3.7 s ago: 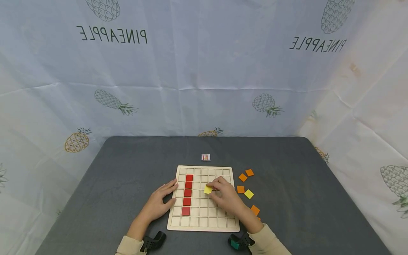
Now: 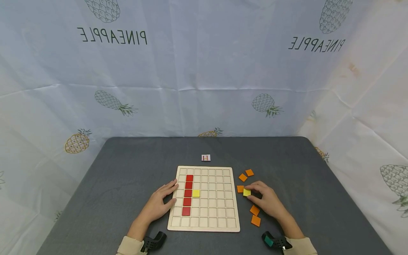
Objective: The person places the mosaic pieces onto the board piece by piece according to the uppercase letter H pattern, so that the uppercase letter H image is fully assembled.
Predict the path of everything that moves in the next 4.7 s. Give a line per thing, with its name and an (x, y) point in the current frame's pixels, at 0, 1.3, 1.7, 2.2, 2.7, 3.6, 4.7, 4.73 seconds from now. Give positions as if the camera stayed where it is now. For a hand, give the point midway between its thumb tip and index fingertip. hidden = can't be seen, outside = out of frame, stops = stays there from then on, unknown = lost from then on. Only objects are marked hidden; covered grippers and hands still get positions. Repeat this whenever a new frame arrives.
yellow square tile: (247, 192) (207, 190) (204, 193) stops
right hand: (246, 195) (205, 192) (202, 196) (203, 195) (214, 184) (249, 173) (242, 174) (241, 174)

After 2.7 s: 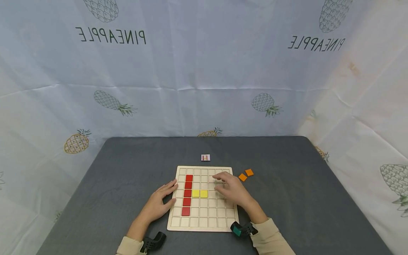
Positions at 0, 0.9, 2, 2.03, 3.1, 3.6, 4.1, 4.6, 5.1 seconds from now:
orange square tile: (249, 172) (249, 172) (242, 173) (241, 173) (212, 179) stops
right hand: (214, 184) (249, 173) (242, 174) (241, 174) (210, 179) (211, 179) (228, 176) (243, 178) (244, 180)

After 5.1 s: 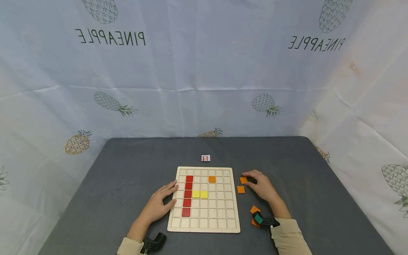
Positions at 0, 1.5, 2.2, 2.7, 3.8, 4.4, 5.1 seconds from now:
orange square tile: (244, 180) (217, 188) (212, 187) stops
orange square tile: (241, 189) (241, 189) (241, 189) hidden (241, 189) (231, 190) (214, 194)
right hand: (244, 180) (216, 189) (211, 188) (225, 185) (240, 192) (229, 193) (212, 197)

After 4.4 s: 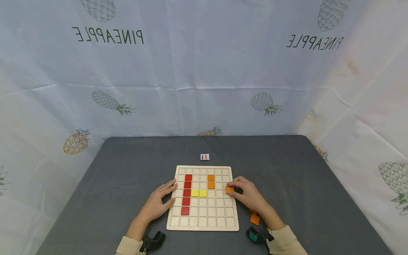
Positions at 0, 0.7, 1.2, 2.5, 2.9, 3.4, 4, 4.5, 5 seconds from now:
orange square tile: (229, 189) (213, 193) stops
orange square tile: (253, 212) (253, 212) (253, 212) (253, 212) (254, 210) (254, 207) (234, 200) (217, 201) (211, 202)
right hand: (228, 191) (211, 196) (209, 195) (249, 206) (254, 210) (254, 210) (234, 203) (215, 204) (210, 205)

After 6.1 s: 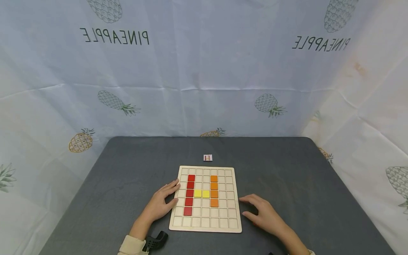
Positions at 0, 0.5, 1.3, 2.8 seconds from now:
orange square tile: hidden (258, 221) (254, 220) (214, 213)
right hand: (241, 209) (254, 221) (251, 224) (212, 216)

